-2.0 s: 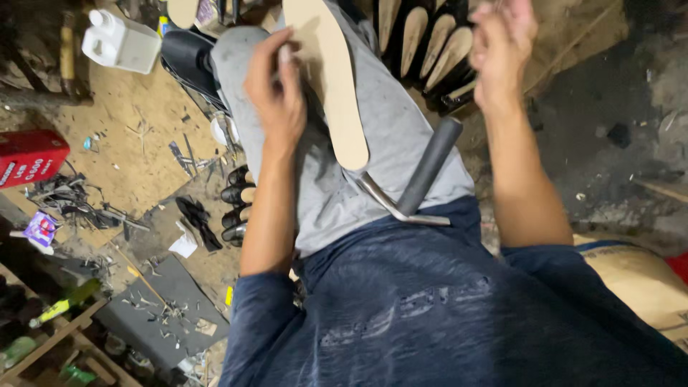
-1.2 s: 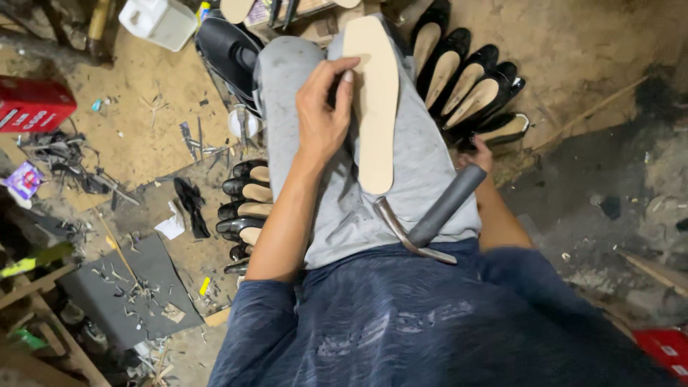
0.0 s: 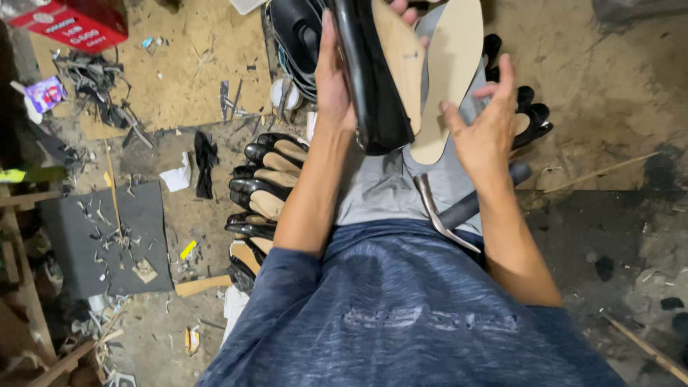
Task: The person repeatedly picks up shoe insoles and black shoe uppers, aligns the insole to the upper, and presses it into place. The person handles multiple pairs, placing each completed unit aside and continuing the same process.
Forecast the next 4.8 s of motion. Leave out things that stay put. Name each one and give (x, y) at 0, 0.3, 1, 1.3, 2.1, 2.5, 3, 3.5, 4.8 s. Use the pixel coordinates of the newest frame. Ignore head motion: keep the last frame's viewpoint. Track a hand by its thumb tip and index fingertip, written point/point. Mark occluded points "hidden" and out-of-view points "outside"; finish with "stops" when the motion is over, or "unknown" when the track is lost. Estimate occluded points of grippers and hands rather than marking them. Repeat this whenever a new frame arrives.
beige insole: (449, 73) (479, 47) outside outside outside outside outside stops
beige insole: hidden hidden outside outside outside outside (495, 43) (404, 66) (371, 76)
glossy black shoe upper: (382, 67) (405, 96) (408, 105) (408, 105) (408, 105) (408, 105) (410, 108) (362, 61) (350, 69)
left hand: (322, 21)/(386, 1) (411, 87)/(392, 61) outside outside outside (347, 40)/(351, 34) (413, 56)/(407, 34) (328, 3)/outside (338, 12)/outside
right hand: (450, 109)/(506, 60) (492, 70)/(498, 53) outside outside outside outside (481, 77)/(491, 69) (420, 97)/(427, 88) (399, 98)/(405, 93)

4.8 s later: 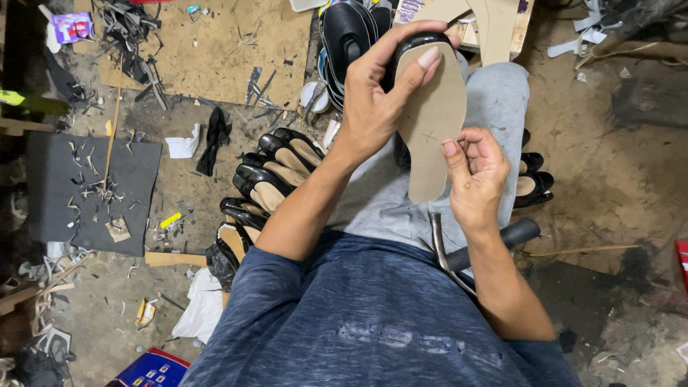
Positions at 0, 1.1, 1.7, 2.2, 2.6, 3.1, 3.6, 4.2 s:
beige insole: (432, 118) (387, 89) (384, 95) (388, 95) (402, 90) (467, 136) (460, 148) (450, 104)
glossy black shoe upper: (402, 102) hidden hidden hidden (373, 108) (425, 150) (415, 168) (430, 129)
right hand: (446, 143)/(452, 140) (394, 153)/(411, 140) (391, 148)/(403, 130) (394, 150)/(407, 133) (414, 164)/(419, 154) (425, 199)/(468, 146) (426, 192)/(473, 138) (532, 120)/(526, 129)

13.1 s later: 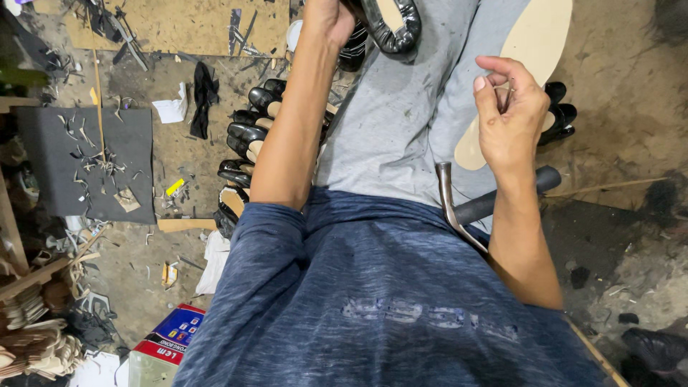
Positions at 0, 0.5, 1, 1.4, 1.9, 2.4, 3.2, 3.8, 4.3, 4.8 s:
beige insole: (530, 56) (530, 56) (530, 56) (530, 56) (530, 56) (530, 56) (530, 56) (553, 72) (483, 53) (442, 63)
glossy black shoe upper: hidden hidden hidden (245, 175) (251, 154) (274, 111) (253, 141) stops
glossy black shoe upper: (557, 118) (557, 118) (557, 118) (557, 118) (557, 118) (547, 127) (571, 107) (425, 10) (426, 14) (409, 7)
right hand: (479, 81)/(482, 62) (486, 84)/(488, 68) (533, 80)/(531, 73) (516, 81)/(514, 74) (635, 107)/(643, 100) (510, 120)/(543, 129) (599, 157)/(586, 117) (532, 75)/(549, 62) (492, 79)/(483, 84) (458, 85)/(455, 98)

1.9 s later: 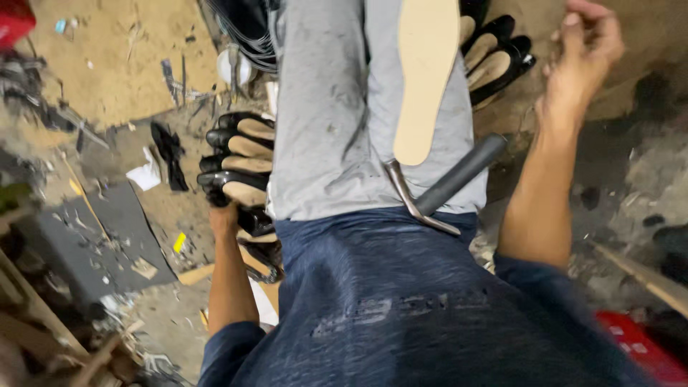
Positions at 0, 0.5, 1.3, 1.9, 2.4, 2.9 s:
beige insole: (426, 65) (426, 65) (426, 65) (453, 39) (364, 63) (319, 98)
glossy black shoe upper: (234, 187) (237, 144) (214, 194) stops
glossy black shoe upper: (495, 68) (498, 64) (482, 68) (291, 49) (285, 62) (264, 66)
left hand: (239, 196)/(224, 200) (229, 146)/(211, 137) outside (319, 23)/outside (299, 16)/outside (315, 21)/outside
right hand: (568, 23)/(573, 14) (463, 68)/(498, 65) (534, 97)/(511, 61) (444, 41)/(456, 21) (396, 70)/(392, 75) (365, 87)/(372, 97)

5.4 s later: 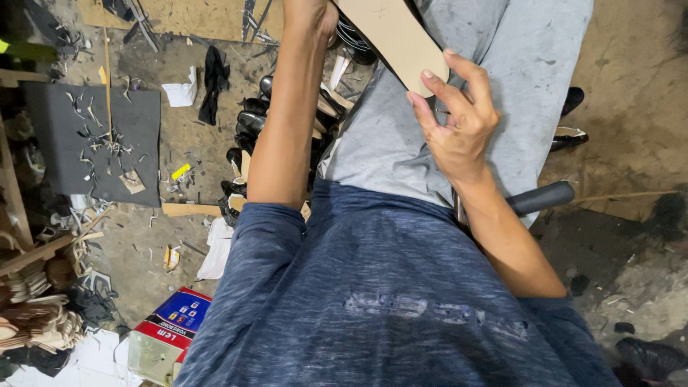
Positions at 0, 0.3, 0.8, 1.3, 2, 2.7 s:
beige insole: (393, 30) (396, 30) (472, 62) (472, 86) (475, 60) (483, 56)
glossy black shoe upper: hidden hidden (434, 82) (444, 77) (455, 71) (475, 54)
right hand: (410, 97)/(427, 76) (411, 98)/(425, 79) (434, 146)/(468, 83) (434, 142)/(484, 69) (575, 54)/(556, 51) (441, 117)/(443, 103)

